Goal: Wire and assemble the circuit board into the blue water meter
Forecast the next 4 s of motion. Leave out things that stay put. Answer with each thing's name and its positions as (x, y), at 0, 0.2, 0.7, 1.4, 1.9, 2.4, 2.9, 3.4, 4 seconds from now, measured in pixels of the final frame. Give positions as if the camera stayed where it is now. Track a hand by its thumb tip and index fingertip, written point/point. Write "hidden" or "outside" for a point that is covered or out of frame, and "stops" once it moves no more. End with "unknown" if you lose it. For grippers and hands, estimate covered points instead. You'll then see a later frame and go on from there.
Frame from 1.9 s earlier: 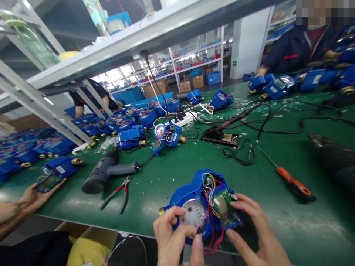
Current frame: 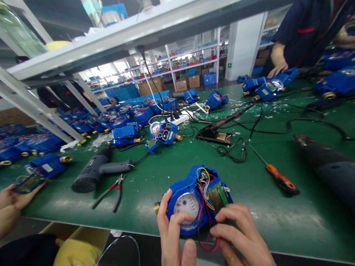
blue water meter body: (190, 201) (190, 200) (190, 199) (190, 193) (194, 191) (193, 186) (187, 179) (184, 181) (192, 198)
green circuit board with LCD: (219, 197) (218, 198) (219, 200) (217, 195) (219, 195) (215, 190) (208, 185) (207, 188) (223, 203)
left hand: (189, 234)/(192, 220) (177, 229)/(193, 231) (188, 217)/(196, 228) (191, 222)/(188, 215) unknown
right hand: (225, 235)/(215, 236) (224, 234)/(212, 237) (235, 217)/(222, 198) (228, 212)/(219, 181) (231, 214)/(223, 179) (223, 207)/(222, 173) (210, 203)/(216, 168) (204, 205)/(214, 165) (218, 214)/(218, 176)

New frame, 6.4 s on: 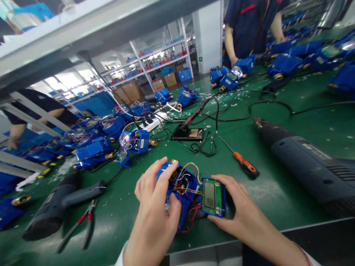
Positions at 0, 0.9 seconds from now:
blue water meter body: (177, 196) (170, 201)
green circuit board with LCD: (212, 197) (218, 201)
left hand: (169, 191)/(178, 166) (195, 223)/(202, 215)
right hand: (215, 209)/(211, 179) (220, 223)/(215, 181)

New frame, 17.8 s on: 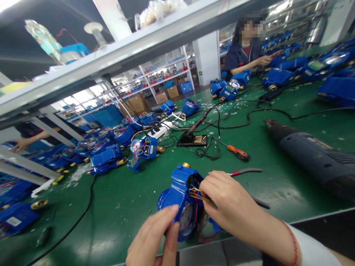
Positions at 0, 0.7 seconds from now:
blue water meter body: (180, 203) (190, 199)
right hand: (205, 195)/(207, 202) (206, 199)/(198, 199)

